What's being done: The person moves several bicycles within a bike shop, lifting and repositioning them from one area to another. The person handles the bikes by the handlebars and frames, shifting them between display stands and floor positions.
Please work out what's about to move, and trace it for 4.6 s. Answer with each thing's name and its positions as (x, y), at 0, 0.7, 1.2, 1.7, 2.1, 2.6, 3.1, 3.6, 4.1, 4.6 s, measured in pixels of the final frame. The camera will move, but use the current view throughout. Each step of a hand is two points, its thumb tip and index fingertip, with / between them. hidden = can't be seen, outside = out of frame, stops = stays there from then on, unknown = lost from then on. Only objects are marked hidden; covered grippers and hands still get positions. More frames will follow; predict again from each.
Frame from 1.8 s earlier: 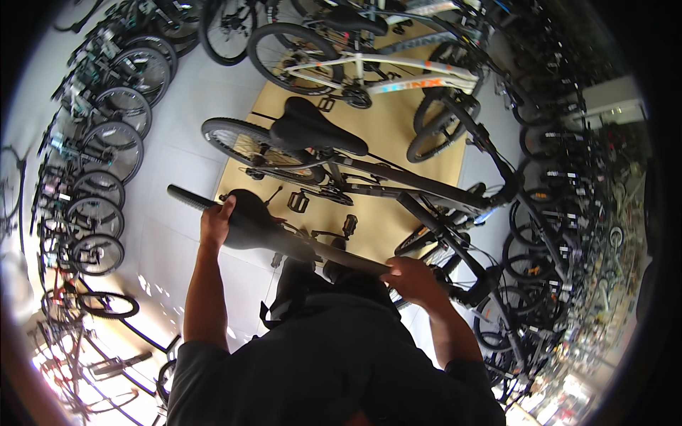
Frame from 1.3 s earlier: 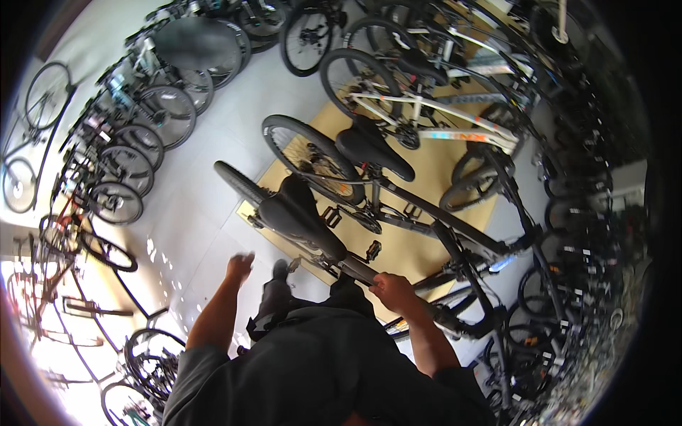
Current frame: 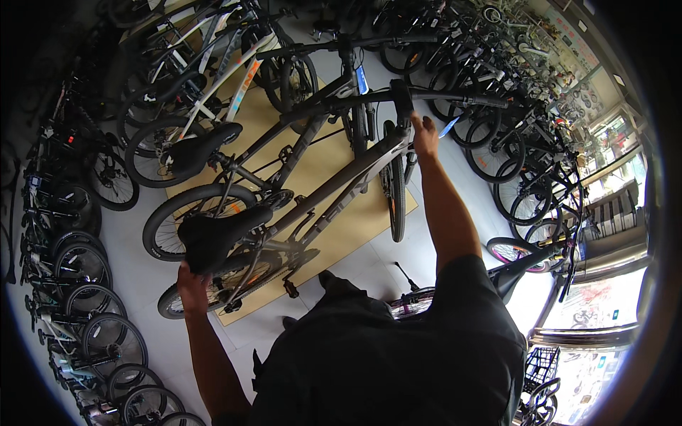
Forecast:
brown-grey mountain bike: (317, 208) (324, 190) (305, 208) (312, 219) stops
left hand: (185, 266)/(192, 257) (193, 248)/(199, 241) (196, 258)/(205, 254) (309, 391)/(310, 389) (283, 421)/(288, 419) (227, 417)/(229, 417) (163, 386)/(164, 387) (115, 336)/(115, 340) (101, 279)/(101, 282) (99, 247)/(98, 247)
right hand: (410, 114)/(419, 119) (401, 80)/(395, 89) (415, 85)/(408, 88) (338, 255)/(345, 257) (217, 286)/(212, 264) (233, 291)/(227, 273) (232, 306)/(226, 280) (207, 338)/(210, 336) (179, 288)/(185, 287) (147, 206)/(157, 207)

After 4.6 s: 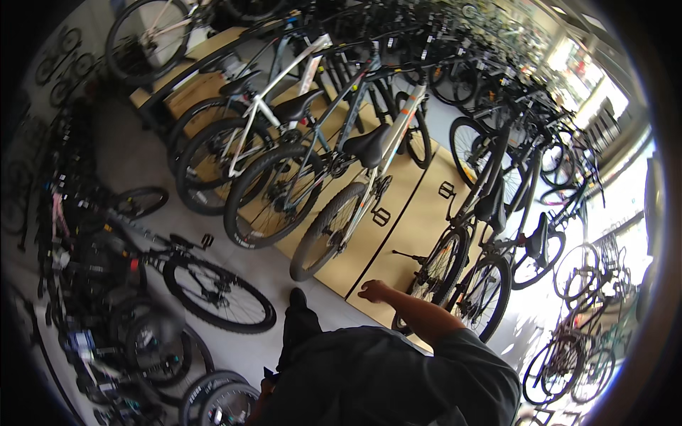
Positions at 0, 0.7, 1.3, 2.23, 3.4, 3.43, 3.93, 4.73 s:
beige Trinx bike with orange decals: (389, 149) (389, 149) (389, 145) (407, 166) (412, 157) (413, 158) (416, 150) (434, 167)
left hand: (281, 380)/(277, 381) (234, 318)/(233, 323) (204, 266)/(202, 269) (261, 230)/(261, 232) (406, 106)/(405, 106) (410, 99)/(409, 98) (426, 86)/(419, 83) (462, 102)/(456, 99)
right hand: (358, 296)/(362, 291) (309, 251)/(325, 256) (320, 235)/(330, 242) (355, 270)/(367, 275) (405, 208)/(405, 219) (404, 209)/(404, 220) (407, 217)/(395, 221) (428, 229)/(418, 230)

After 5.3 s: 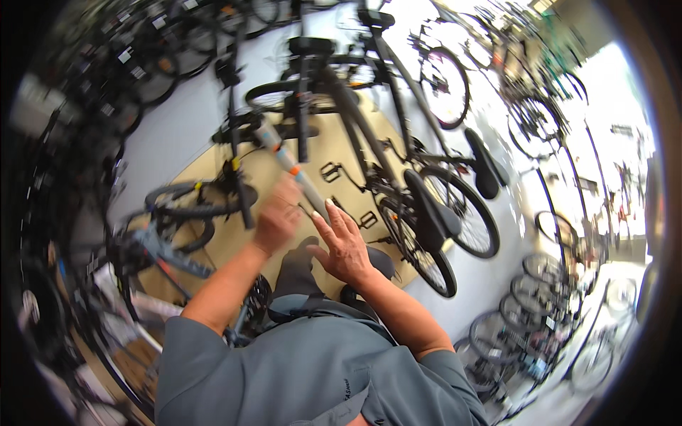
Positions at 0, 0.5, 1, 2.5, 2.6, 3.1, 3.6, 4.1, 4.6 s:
blue-grey Trinx mountain bike: (181, 272) (181, 272) (181, 272) (224, 284) (222, 281) (238, 265) (244, 258) (251, 260) (248, 264)
left hand: (295, 208)/(296, 187) (286, 357)/(274, 354) (278, 388)/(268, 391) (304, 384)/(292, 384) (304, 382)/(293, 381) (347, 355)/(335, 356) (305, 366)/(297, 363) (251, 356)/(246, 350) (227, 326)/(220, 315)
right hand: (313, 249)/(315, 216) (287, 378)/(258, 380) (333, 325)/(329, 309) (241, 358)/(221, 359) (242, 355)/(222, 358) (275, 341)/(254, 348) (298, 333)/(272, 341) (290, 343)/(294, 316) (295, 340)/(299, 319)

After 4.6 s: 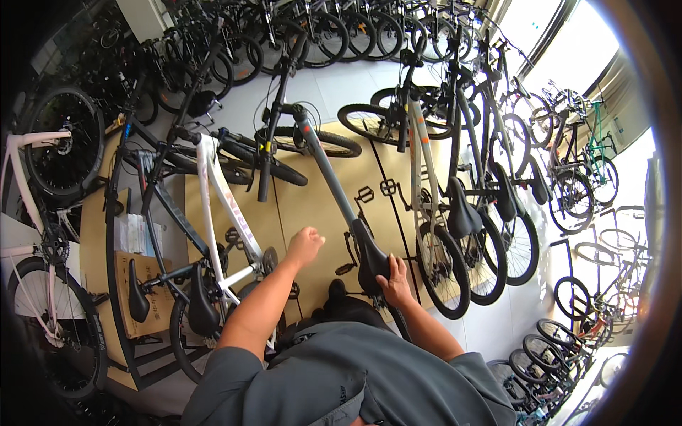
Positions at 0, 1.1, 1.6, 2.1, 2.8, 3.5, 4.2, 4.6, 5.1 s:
blue-grey Trinx mountain bike: (346, 208) (344, 188) (367, 172) (365, 172) (368, 173) (367, 170) (372, 183) (374, 175) (341, 159)
white mountain bike with pink lettering: (222, 218) (222, 218) (222, 218) (222, 218) (222, 218) (222, 218) (226, 233) (231, 232) (232, 229)
left hand: (323, 238)/(314, 230) (289, 101)/(292, 101) (328, 85)/(328, 84) (319, 93)/(322, 93) (316, 88)/(316, 87) (318, 141)/(322, 145) (228, 296)/(227, 297) (204, 300)/(201, 300) (209, 300)/(206, 301)
right hand: (378, 278)/(393, 255) (406, 262)/(398, 269) (423, 251)/(413, 255) (410, 261)/(399, 265) (409, 255)/(397, 261) (408, 251)/(400, 265) (421, 231)/(417, 246) (428, 224)/(436, 244) (325, 218)/(345, 215)

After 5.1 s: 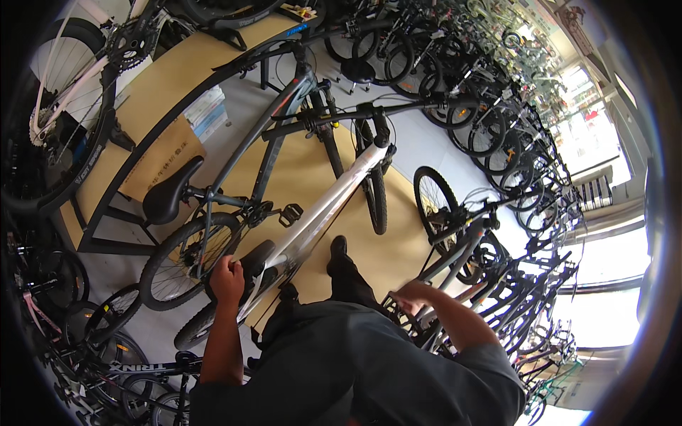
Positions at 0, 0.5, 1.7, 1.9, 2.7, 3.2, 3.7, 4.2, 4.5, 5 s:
white mountain bike with pink lettering: (311, 222) (314, 207) (310, 222) (310, 222) (310, 222) (310, 222) (310, 222) (311, 222) (311, 227) (320, 197)
blue-grey mountain bike with red accents: (247, 165) (247, 165) (252, 161) (253, 165) (253, 145) (248, 143) (239, 145) stops
left hand: (238, 263)/(232, 258) (225, 266)/(221, 269) (174, 233)/(176, 236) (155, 237)/(164, 238) (161, 199)/(163, 199) (153, 192)/(158, 192) (183, 260)/(179, 269) (214, 312)/(221, 304) (215, 308)/(218, 302) (227, 288)/(230, 284)
right hand: (390, 294)/(402, 306) (333, 98)/(336, 104) (289, 62)/(291, 70) (291, 69)/(294, 72) (300, 47)/(301, 51) (287, 42)/(289, 48) (317, 58)/(318, 56) (398, 151)/(418, 146) (381, 126)/(377, 134) (377, 91)/(378, 101)

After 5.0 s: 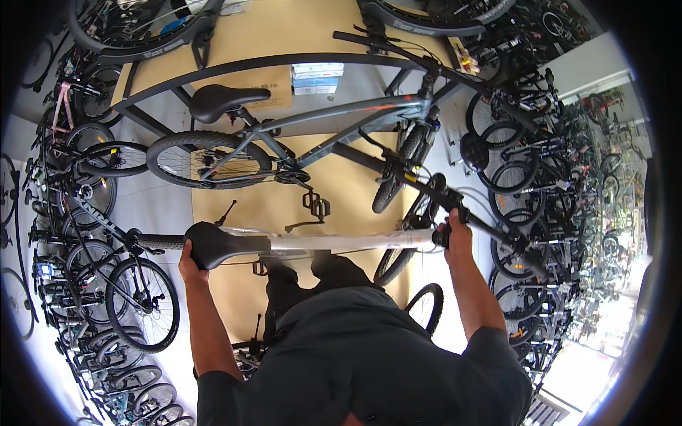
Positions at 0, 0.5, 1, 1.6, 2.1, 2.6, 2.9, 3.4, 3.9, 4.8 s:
white mountain bike with pink lettering: (320, 244) (326, 226) (324, 225) (307, 215) stops
left hand: (187, 240)/(195, 237) (193, 229)/(202, 225) (192, 244)/(202, 243) (227, 305)/(232, 307) (221, 361)/(226, 361) (184, 349)/(187, 344) (165, 366)/(168, 363) (166, 373)/(171, 370) (179, 390)/(182, 389) (135, 368)/(137, 368)
right hand: (455, 208)/(447, 217) (445, 175)/(439, 187) (445, 166)/(438, 178) (306, 265)/(305, 239) (220, 298)/(217, 281) (170, 319)/(166, 308) (119, 314)/(113, 306) (89, 303)/(83, 286) (79, 283)/(76, 264) (96, 310)/(88, 295)

